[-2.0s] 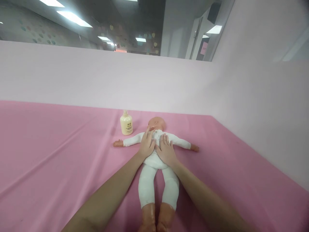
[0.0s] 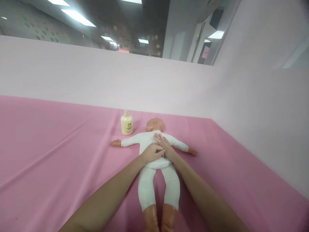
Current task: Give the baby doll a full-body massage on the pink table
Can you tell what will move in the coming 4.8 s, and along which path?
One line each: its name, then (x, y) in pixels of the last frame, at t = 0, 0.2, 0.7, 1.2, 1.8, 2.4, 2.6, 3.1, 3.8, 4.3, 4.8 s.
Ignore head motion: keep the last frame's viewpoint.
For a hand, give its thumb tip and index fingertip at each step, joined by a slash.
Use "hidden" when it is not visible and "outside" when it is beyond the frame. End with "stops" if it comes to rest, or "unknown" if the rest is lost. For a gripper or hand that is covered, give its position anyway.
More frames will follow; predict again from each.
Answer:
left hand: (164, 151)/(164, 158) (164, 149)/(163, 157) (160, 142)/(161, 146) (158, 140)/(161, 136) (155, 139)/(158, 132) (150, 137)/(146, 130) (150, 137)/(146, 131) (156, 145)/(161, 141) (155, 141)/(160, 138) (153, 140)/(158, 135) (153, 140)/(155, 131)
right hand: (159, 142)/(153, 137) (159, 141)/(156, 135) (161, 142)/(161, 135) (157, 145)/(157, 149) (155, 151)/(150, 153) (161, 141)/(164, 153) (160, 143)/(159, 148) (155, 147)/(153, 136) (157, 144)/(162, 136) (157, 147)/(153, 146) (156, 148)/(159, 158)

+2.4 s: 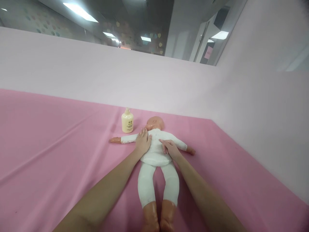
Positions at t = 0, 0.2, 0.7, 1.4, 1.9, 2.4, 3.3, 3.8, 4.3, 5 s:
left hand: (150, 135)/(146, 129) (151, 136)/(147, 129) (156, 144)/(161, 139) (155, 140)/(160, 136) (154, 139)/(158, 133) (154, 138)/(156, 129) (157, 147)/(163, 150) (157, 140)/(162, 137) (158, 140)/(162, 138) (155, 139)/(149, 130)
right hand: (162, 140)/(164, 151) (161, 141)/(159, 146) (155, 146)/(153, 135) (158, 142)/(162, 135) (158, 146)/(153, 144) (157, 147)/(159, 156) (160, 140)/(154, 135) (159, 141)/(159, 138) (153, 151)/(150, 152) (157, 142)/(161, 151)

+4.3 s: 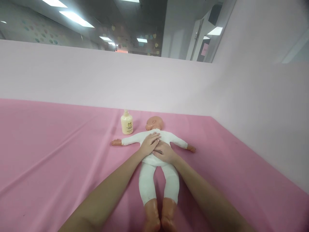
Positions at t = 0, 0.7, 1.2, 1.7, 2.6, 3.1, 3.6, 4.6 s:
left hand: (158, 139)/(162, 137) (155, 139)/(149, 130) (164, 155)/(165, 142) unknown
right hand: (153, 151)/(150, 152) (156, 142)/(161, 151) (155, 145)/(148, 142) (155, 142)/(154, 134) (157, 143)/(158, 148) (153, 147)/(149, 149) (156, 141)/(155, 147) (157, 140)/(156, 133)

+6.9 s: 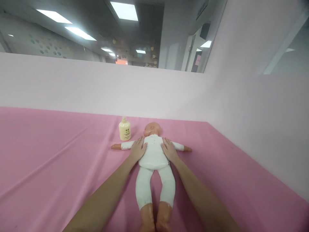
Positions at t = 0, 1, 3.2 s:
left hand: (146, 143)/(144, 137) (136, 141)/(135, 142) unknown
right hand: (162, 144)/(163, 138) (171, 143)/(172, 142) (164, 145)/(166, 150)

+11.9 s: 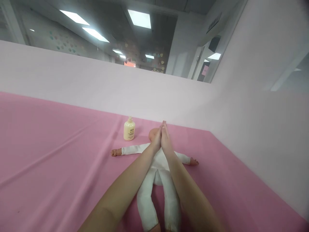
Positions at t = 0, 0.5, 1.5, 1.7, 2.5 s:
left hand: (162, 126)/(166, 123) (161, 134)/(157, 129) (155, 134)/(157, 130) (155, 134)/(154, 130) (154, 134)/(151, 130)
right hand: (165, 128)/(166, 122) (162, 134)/(162, 132) (158, 135)/(158, 130) (158, 135)/(160, 130) (158, 135)/(163, 131)

